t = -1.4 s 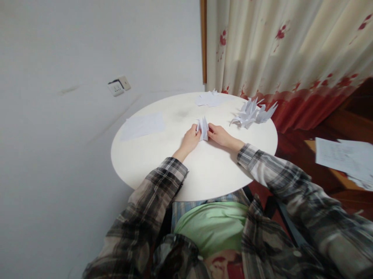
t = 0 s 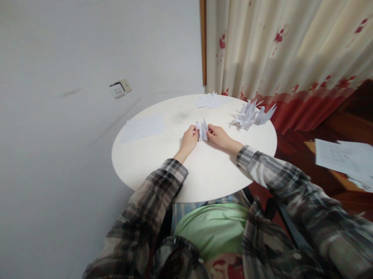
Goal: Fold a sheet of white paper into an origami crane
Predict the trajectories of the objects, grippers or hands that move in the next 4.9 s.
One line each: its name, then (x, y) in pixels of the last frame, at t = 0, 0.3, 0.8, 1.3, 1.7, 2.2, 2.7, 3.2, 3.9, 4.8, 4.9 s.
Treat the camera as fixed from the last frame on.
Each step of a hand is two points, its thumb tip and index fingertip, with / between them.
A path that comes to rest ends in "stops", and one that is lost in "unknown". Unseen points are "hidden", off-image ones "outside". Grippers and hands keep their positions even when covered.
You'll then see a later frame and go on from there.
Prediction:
left hand: (198, 130)/(199, 132) (200, 132)/(200, 132) (197, 130)/(196, 130) (197, 128)/(196, 128) (197, 127)/(198, 130) (197, 125)/(199, 127) (196, 125)/(198, 120) (196, 126)/(202, 123) (197, 126)/(201, 124) (197, 124)/(198, 123) (197, 124)/(198, 124)

